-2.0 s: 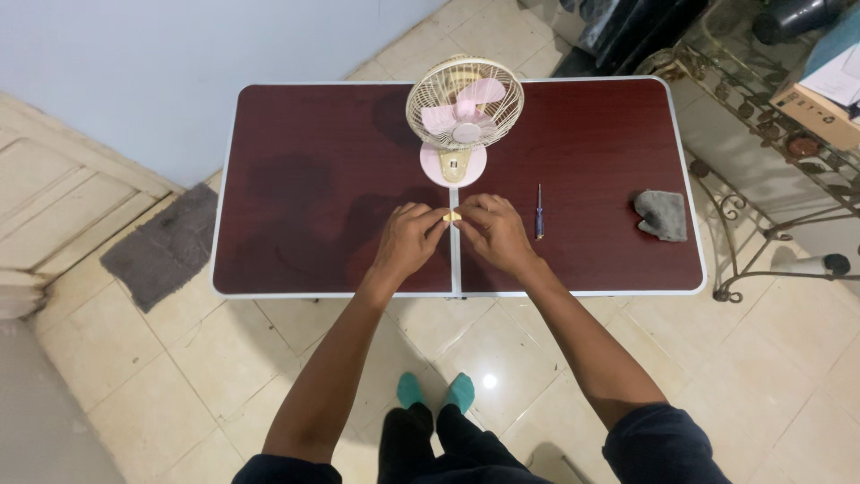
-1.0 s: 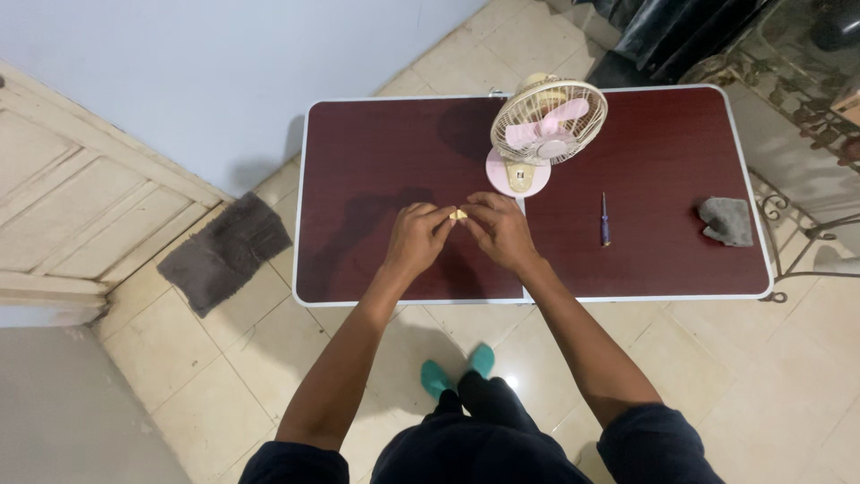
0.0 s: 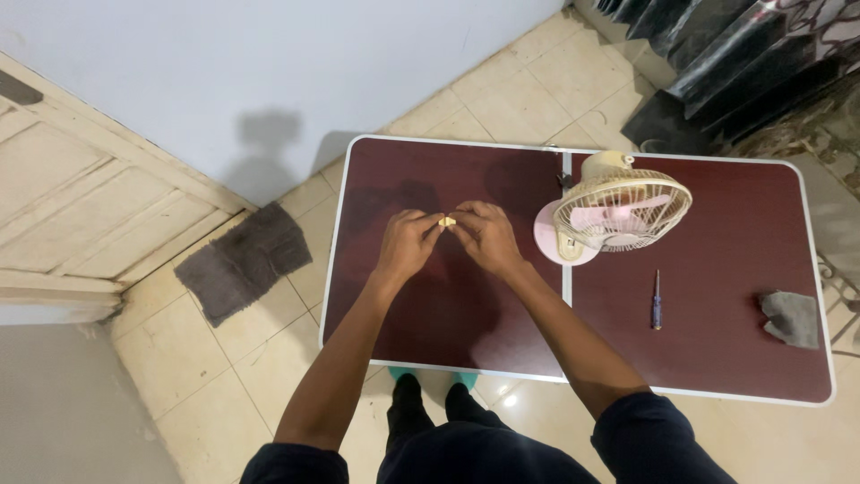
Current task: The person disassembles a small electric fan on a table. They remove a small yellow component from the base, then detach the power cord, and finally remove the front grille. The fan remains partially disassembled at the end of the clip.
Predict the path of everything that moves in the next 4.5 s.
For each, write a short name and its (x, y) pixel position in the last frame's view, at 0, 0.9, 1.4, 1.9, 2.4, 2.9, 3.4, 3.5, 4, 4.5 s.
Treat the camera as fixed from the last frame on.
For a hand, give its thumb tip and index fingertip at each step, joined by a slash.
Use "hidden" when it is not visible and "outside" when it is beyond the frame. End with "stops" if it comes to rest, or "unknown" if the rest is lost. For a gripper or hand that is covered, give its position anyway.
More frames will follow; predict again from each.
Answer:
small yellow plastic clip: (446, 222) (401, 187) (403, 177) (404, 177) (402, 176) stops
left hand: (441, 227)/(442, 216) (390, 186)/(391, 177) (392, 175)/(393, 168) (391, 176)/(395, 167) (391, 175)/(393, 165) (384, 189)/(376, 170) (392, 248)/(382, 225) (392, 263)/(382, 239) (393, 324)/(386, 294) (443, 355)/(437, 319)
right hand: (452, 229)/(452, 217) (401, 186)/(400, 177) (401, 177)/(403, 168) (403, 176)/(404, 169) (401, 176)/(402, 167) (406, 188)/(411, 172) (407, 241)/(419, 221) (408, 253)/(421, 232) (449, 310)/(468, 289) (505, 337)/(528, 317)

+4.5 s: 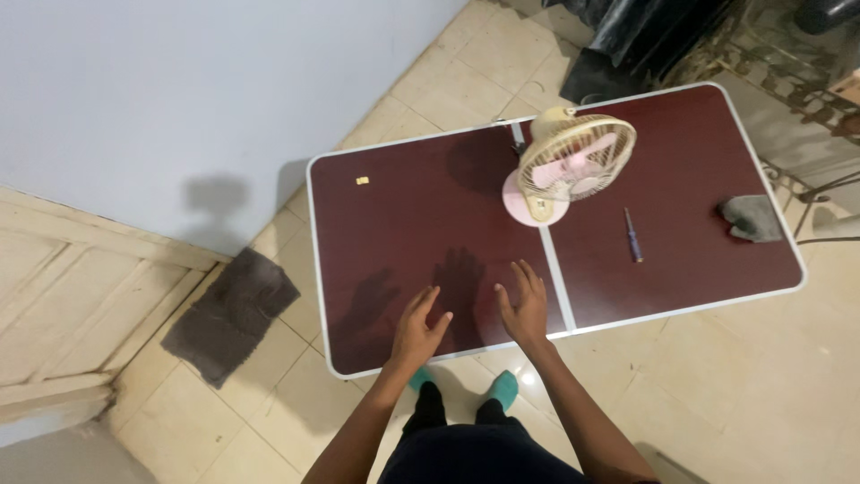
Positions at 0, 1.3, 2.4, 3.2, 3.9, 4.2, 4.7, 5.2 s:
left hand: (449, 315)/(436, 286) (591, 326)/(572, 293) (605, 250)/(583, 223) (600, 187)/(549, 146) (597, 188)/(545, 138) (603, 180)/(565, 137) (618, 165)/(579, 127) (609, 158)/(573, 130)
right hand: (499, 286)/(514, 264) (644, 302)/(658, 278) (661, 228)/(672, 204) (628, 186)/(659, 140) (629, 185)/(648, 136) (628, 181)/(646, 137) (631, 171)/(647, 131) (632, 157)/(636, 135)

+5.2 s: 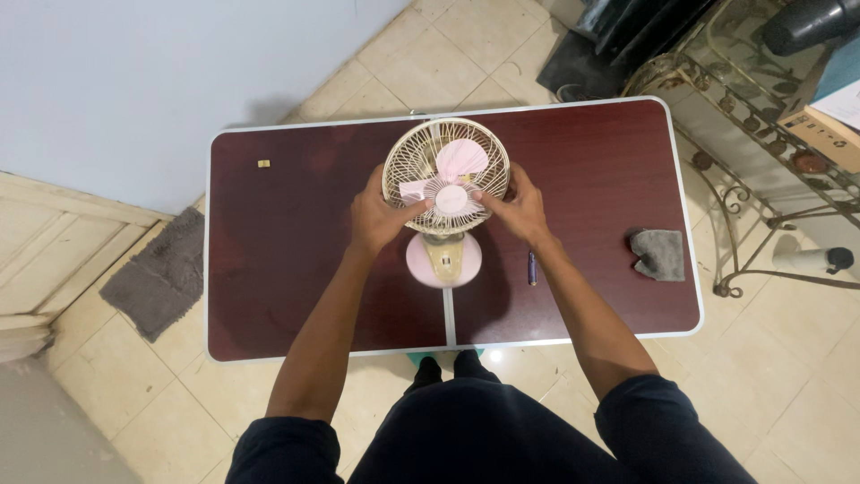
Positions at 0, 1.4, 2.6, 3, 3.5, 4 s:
small pink and cream electric fan: (446, 192) (431, 193) (429, 194) stops
left hand: (430, 203)/(401, 166) (410, 162)/(392, 164) (433, 285)/(414, 251) (423, 285)/(418, 266) stops
right hand: (476, 195)/(496, 165) (451, 159)/(473, 169) (446, 276)/(456, 263) (443, 288)/(448, 267) (440, 288)/(450, 272) (436, 283)/(447, 268)

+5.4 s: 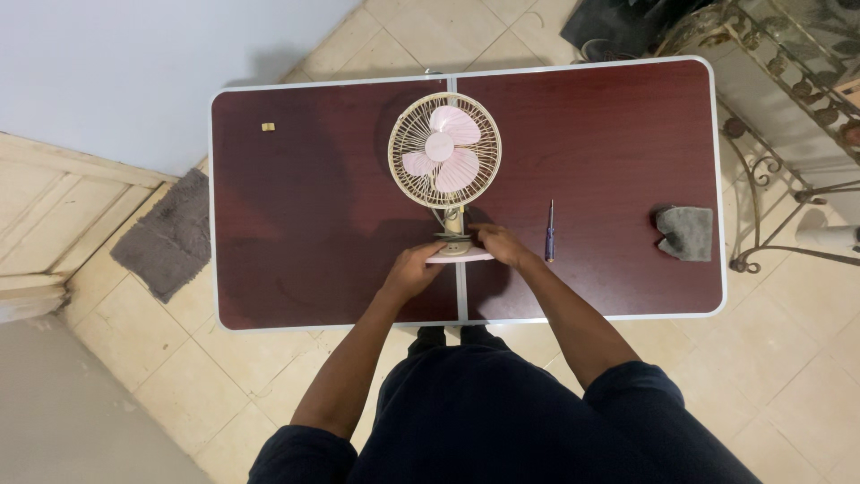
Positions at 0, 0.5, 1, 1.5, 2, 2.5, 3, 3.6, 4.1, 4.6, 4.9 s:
gray power cord with plug: (456, 235) (457, 237) (456, 236) (453, 234) (454, 234) (450, 235) (446, 231) (441, 234) (426, 230) stops
left hand: (444, 262)/(446, 241) (447, 263)/(442, 238) (451, 263)/(440, 238) (442, 239)/(439, 217) (442, 231)/(443, 221) (431, 234)/(431, 225) (434, 237)/(426, 218) (426, 237)/(427, 229) (398, 242)/(399, 234) stops
right hand: (481, 233)/(470, 226) (484, 235)/(475, 231) (476, 237)/(472, 232) (472, 233)/(469, 226) (463, 233)/(461, 223) (463, 236)/(463, 225) (459, 235)/(458, 224) (464, 232)/(466, 218) (489, 228)/(490, 219) (494, 231)/(494, 225) (497, 232)/(497, 226)

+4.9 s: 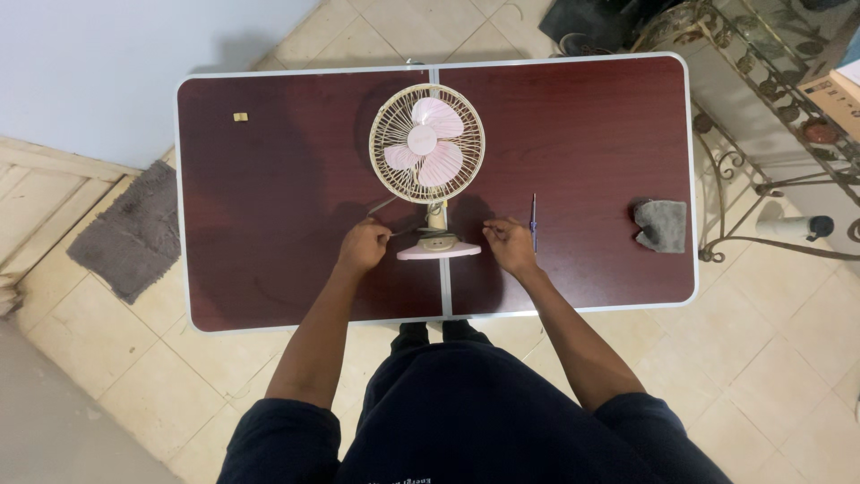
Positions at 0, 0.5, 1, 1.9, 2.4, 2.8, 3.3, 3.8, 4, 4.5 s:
gray power cord with plug: (413, 227) (413, 226) (424, 225) (434, 229) (434, 228) (438, 228) (436, 231) (442, 225) (448, 223) (466, 229)
left hand: (383, 237)/(388, 233) (387, 233)/(393, 229) (397, 227)/(406, 221) (400, 225)/(405, 224) (414, 221)/(418, 219) (411, 215)/(421, 214) (411, 218)/(424, 212) (411, 214)/(417, 211) (404, 219)/(409, 216) (401, 237)/(404, 232)
right hand: (486, 230)/(486, 223) (487, 230)/(485, 224) (485, 224)/(483, 219) (475, 221)/(473, 213) (472, 218)/(471, 210) (467, 214)/(458, 200) (467, 214)/(456, 199) (470, 217)/(468, 210) (483, 225)/(484, 217) (517, 232)/(517, 228)

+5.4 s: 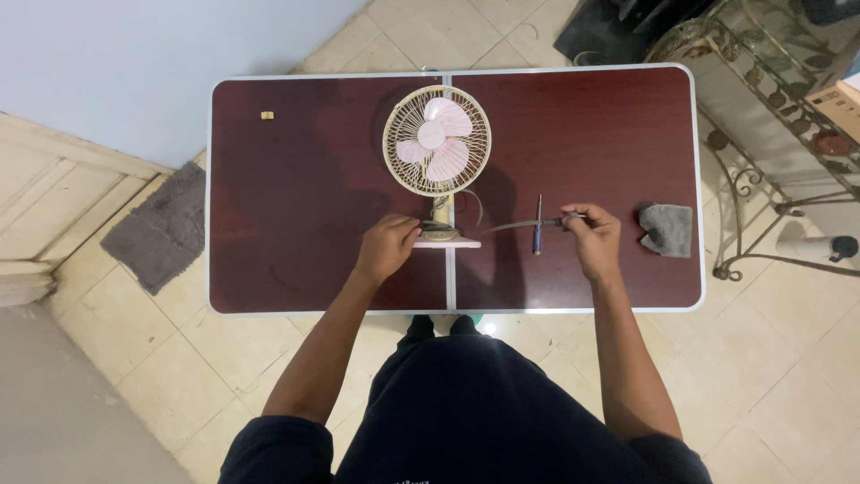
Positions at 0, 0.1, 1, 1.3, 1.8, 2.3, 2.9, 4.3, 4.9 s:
gray power cord with plug: (500, 227) (500, 228) (497, 234) (492, 230) (477, 226) (465, 220) (446, 210) (416, 202) (377, 217)
left hand: (418, 230)/(417, 221) (423, 233)/(422, 222) (474, 247)/(473, 233) (467, 247)/(466, 238) (449, 238)/(452, 226) (431, 232)/(437, 217) (411, 222)/(413, 204) (399, 206)/(402, 194) (347, 209)/(351, 203)
right hand: (568, 218)/(563, 208) (572, 217)/(567, 210) (551, 226)/(544, 219) (548, 219)/(541, 210) (535, 218)/(525, 209) (503, 230)/(502, 211) (487, 222)/(491, 201) (446, 220)/(449, 191) (467, 212)/(465, 196)

